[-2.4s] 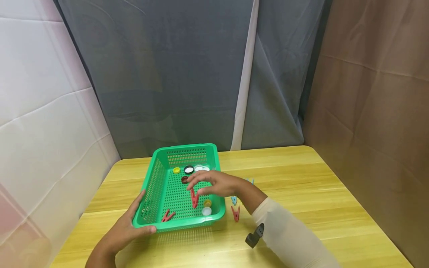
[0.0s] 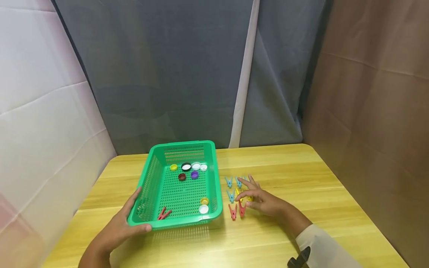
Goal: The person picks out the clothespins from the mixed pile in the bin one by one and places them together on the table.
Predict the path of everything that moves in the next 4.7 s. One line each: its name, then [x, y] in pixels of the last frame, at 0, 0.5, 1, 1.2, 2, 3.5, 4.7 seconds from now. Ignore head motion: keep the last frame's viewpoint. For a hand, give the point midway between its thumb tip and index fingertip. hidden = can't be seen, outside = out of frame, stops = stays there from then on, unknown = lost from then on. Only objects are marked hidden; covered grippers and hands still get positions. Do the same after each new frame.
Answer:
right hand: [232, 202] [232, 204] [232, 200] [233, 199] [234, 211] [233, 209] [217, 181]

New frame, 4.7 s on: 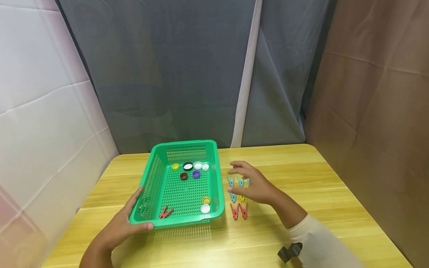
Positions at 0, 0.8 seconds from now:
right hand: [219, 180] [171, 178]

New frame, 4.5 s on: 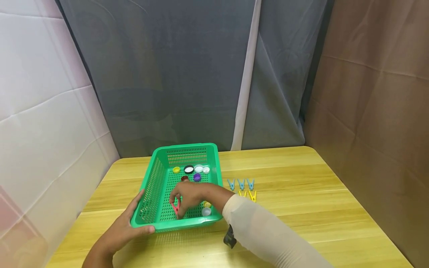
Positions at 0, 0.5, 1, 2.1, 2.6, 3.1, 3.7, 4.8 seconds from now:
red clothespin: [176, 208] [180, 200] [192, 195] [235, 194] [254, 199] [260, 204] [257, 211] [256, 215]
right hand: [166, 211] [169, 204] [179, 199] [221, 195] [240, 198] [246, 203] [244, 209] [242, 215]

